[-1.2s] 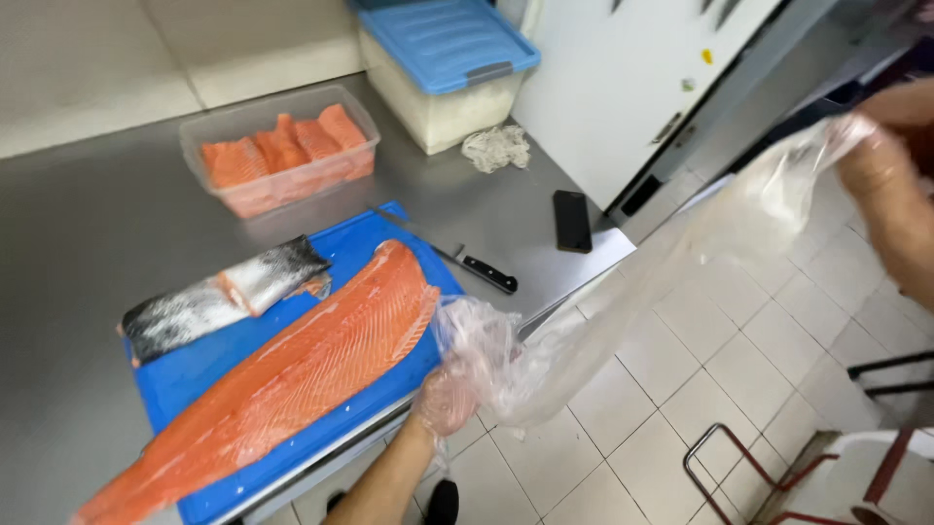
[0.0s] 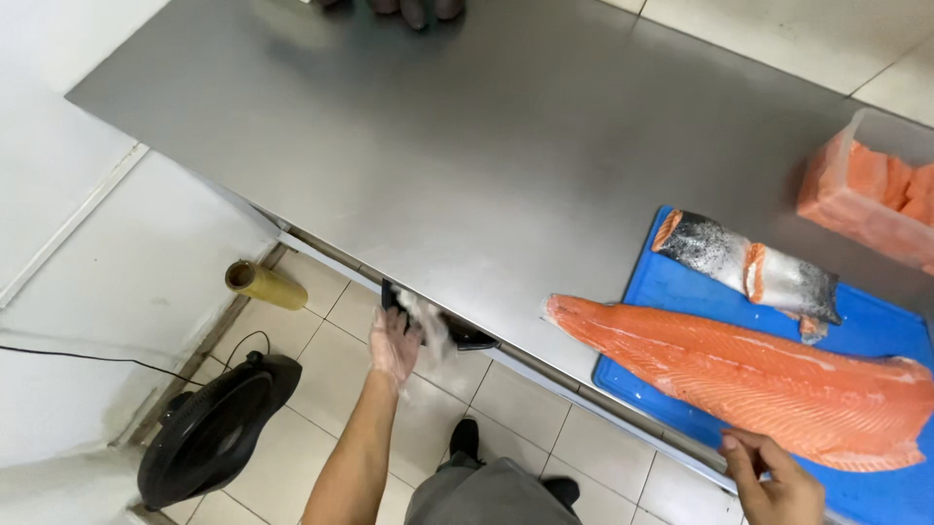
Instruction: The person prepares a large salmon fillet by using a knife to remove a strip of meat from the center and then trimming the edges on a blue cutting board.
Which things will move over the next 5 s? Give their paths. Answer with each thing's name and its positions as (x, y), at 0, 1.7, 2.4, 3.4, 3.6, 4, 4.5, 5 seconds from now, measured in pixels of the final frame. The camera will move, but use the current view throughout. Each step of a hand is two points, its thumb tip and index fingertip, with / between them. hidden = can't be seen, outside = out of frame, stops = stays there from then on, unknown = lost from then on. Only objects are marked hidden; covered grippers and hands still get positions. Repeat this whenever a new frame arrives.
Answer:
large salmon fillet: (759, 384) (759, 384) (759, 384) (759, 384) (759, 384) (759, 384) (759, 384) (705, 376)
left hand: (382, 311)/(399, 314) (515, 490)/(508, 495) (517, 431)/(500, 425) (594, 305)/(588, 274) (602, 314)/(599, 286) (616, 345)/(612, 312) (640, 353)/(648, 324) (568, 314)/(572, 305)
right hand: (738, 455)/(734, 446) outside outside outside outside outside outside outside

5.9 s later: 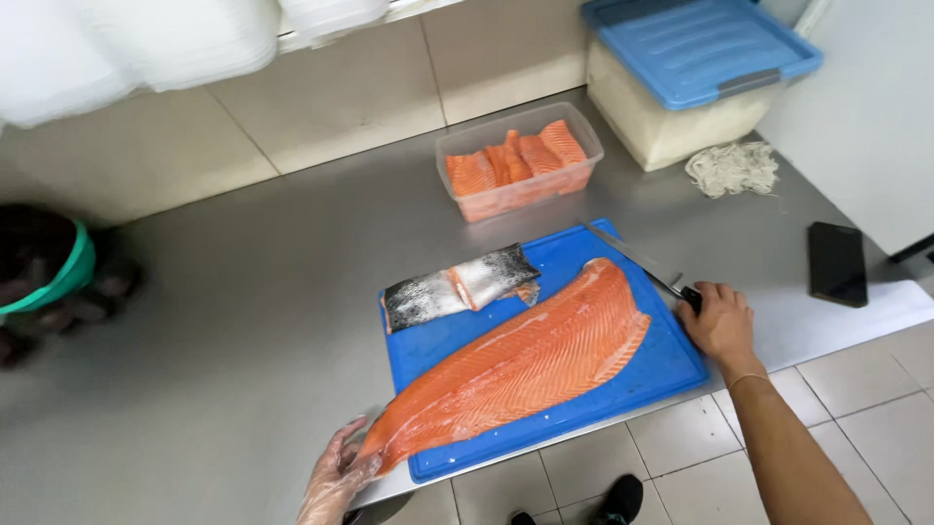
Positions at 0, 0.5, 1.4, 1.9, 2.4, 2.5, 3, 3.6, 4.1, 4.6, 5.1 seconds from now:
black-handled knife: (661, 277) (678, 342) (647, 372) (644, 334) (731, 407) (775, 422) (572, 436) (456, 457) (453, 471) (457, 462) (440, 453)
large salmon fillet: (518, 365) (515, 363) (528, 297) (538, 336) stops
left hand: (375, 462)/(365, 428) (336, 448)/(357, 394) (319, 354)/(365, 231) (403, 448)/(420, 423) (439, 445)/(437, 425) (441, 443)/(440, 425) (397, 462)/(393, 461) (429, 468)/(424, 462) (439, 477)/(423, 456) (421, 471)/(418, 462) (426, 467)/(425, 465)
right hand: (674, 306)/(690, 287) (689, 382)/(702, 395) (645, 399)/(670, 417) (659, 367)/(681, 373) (776, 470)/(784, 449) (834, 493)/(836, 475) (600, 481)/(591, 465) (483, 499)/(477, 457) (478, 504)/(470, 463) (479, 496)/(473, 456) (460, 484)/(453, 442)

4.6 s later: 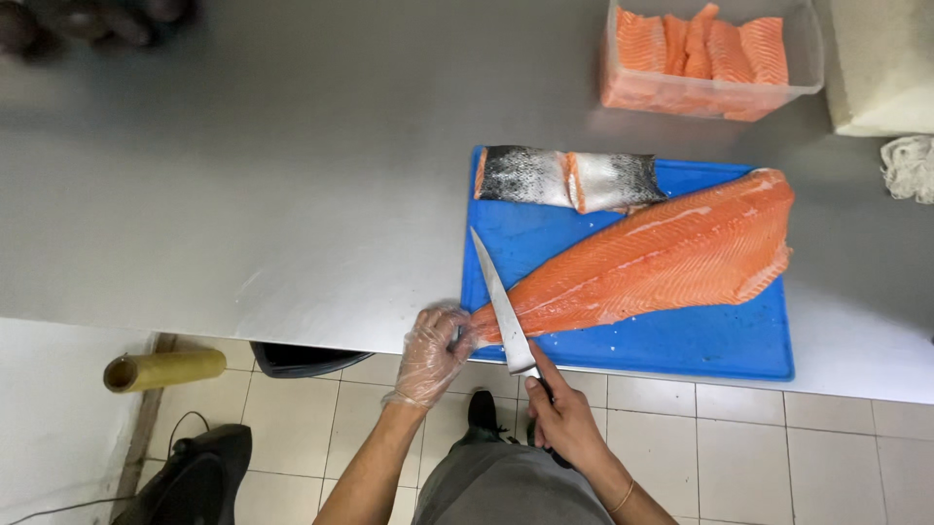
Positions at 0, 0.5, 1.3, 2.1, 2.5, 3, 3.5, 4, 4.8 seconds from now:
black-handled knife: (518, 350) (505, 335) (510, 388) outside (625, 498) (533, 437) (527, 413) (525, 406) (538, 384)
left hand: (471, 341)/(472, 332) (479, 340)/(480, 338) (475, 335)/(478, 343) (485, 353)/(498, 338) (481, 356)/(486, 348) (461, 366)/(485, 348) (463, 369)/(484, 349) (474, 361)/(481, 351) (478, 353)/(476, 353)
right hand: (531, 389)/(531, 350) (516, 371)/(517, 328) (529, 437)/(529, 388) outside (580, 524)/outside (528, 476)/(537, 507) (522, 455)/(537, 480) (521, 448)/(536, 472) (528, 421)/(545, 444)

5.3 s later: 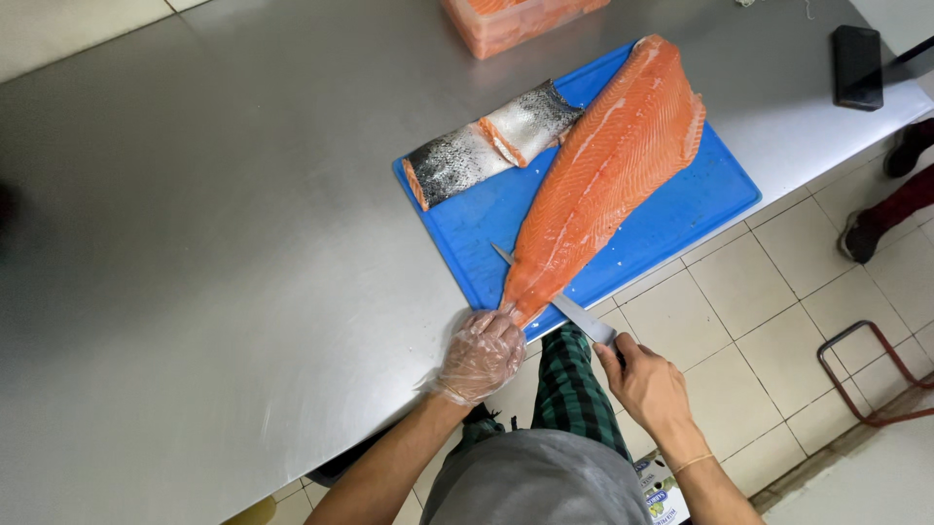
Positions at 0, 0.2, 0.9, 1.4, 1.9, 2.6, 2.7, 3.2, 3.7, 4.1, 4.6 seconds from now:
black-handled knife: (587, 322) (591, 319) (597, 300) (586, 310) (593, 297) (610, 275) (616, 272) (622, 251) (622, 246) (627, 245) (631, 254)
large salmon fillet: (607, 168) (607, 167) (612, 161) (612, 167) (609, 173) (603, 176) (603, 175) (604, 176) (602, 183) (601, 187) (601, 198)
left hand: (523, 348)/(513, 349) (523, 349)/(516, 348) (521, 319)/(525, 296) (535, 350)/(521, 325) (534, 368)/(523, 320) (523, 372)/(505, 324) (522, 372)/(506, 324) (511, 378)/(496, 335) (514, 377)/(497, 315) (533, 383)/(511, 340) (524, 403)/(510, 357)
right hand: (599, 357)/(619, 369) (600, 351)/(619, 363) (617, 319)/(619, 351) (598, 341)/(617, 362) (602, 329)/(619, 350) (614, 302)/(644, 315) (620, 301)/(653, 313) (629, 278)/(663, 288) (627, 279)/(661, 289) (644, 287)/(671, 306) (652, 293)/(678, 308)

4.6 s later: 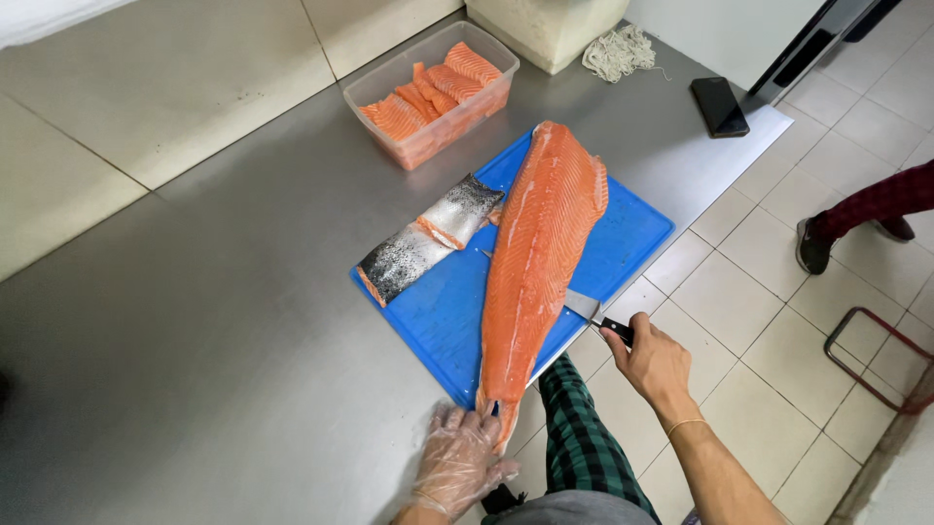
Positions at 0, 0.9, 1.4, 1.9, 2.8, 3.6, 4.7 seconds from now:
black-handled knife: (579, 305) (583, 275) (594, 264) (601, 247) (608, 236) (600, 255) (598, 258)
large salmon fillet: (537, 262) (534, 261) (535, 262) (533, 259) (533, 243) hidden (540, 260)
left hand: (516, 474)/(493, 430) (502, 477)/(481, 418) (501, 481)/(476, 438) (485, 478)/(470, 436) (504, 423)/(482, 346) unknown
right hand: (607, 336)/(637, 345) (607, 302)/(644, 309) (615, 288)/(653, 298) (624, 272)/(659, 283) (631, 262)/(666, 276) (615, 283)/(643, 294) (611, 280)/(631, 302)

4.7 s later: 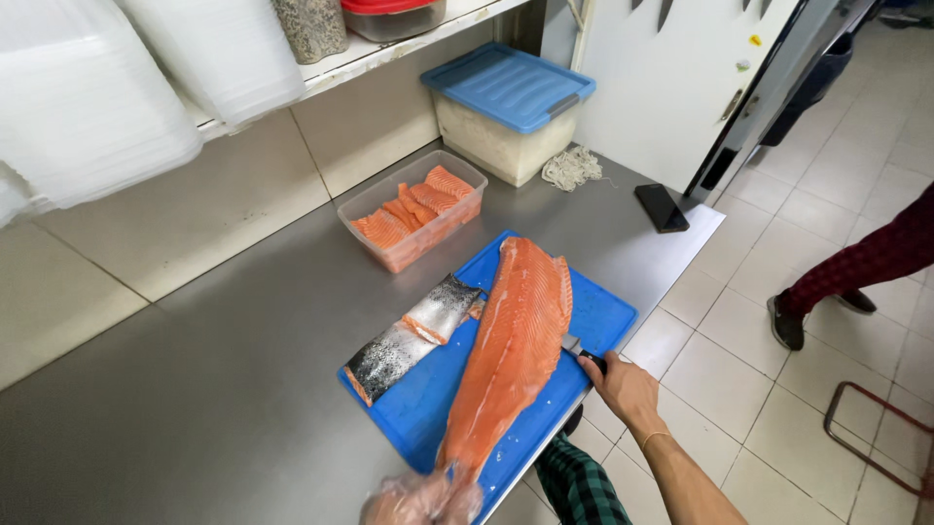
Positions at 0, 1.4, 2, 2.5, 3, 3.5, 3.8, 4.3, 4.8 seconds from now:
black-handled knife: (571, 344) (585, 333) (598, 354) (665, 420) (652, 464) (599, 489) (593, 490) (539, 513) (505, 450)
large salmon fillet: (509, 349) (572, 278) (511, 349) (494, 369) (503, 361) (509, 360) (505, 359) (511, 354) (503, 363)
left hand: (477, 491)/(471, 475) (530, 292)/(462, 366) unknown
right hand: (584, 364)/(607, 386) (606, 351)/(628, 387) (617, 389)/(636, 407) (689, 471)/(703, 479) (686, 520)/outside outside outside outside (542, 499)/(559, 493)

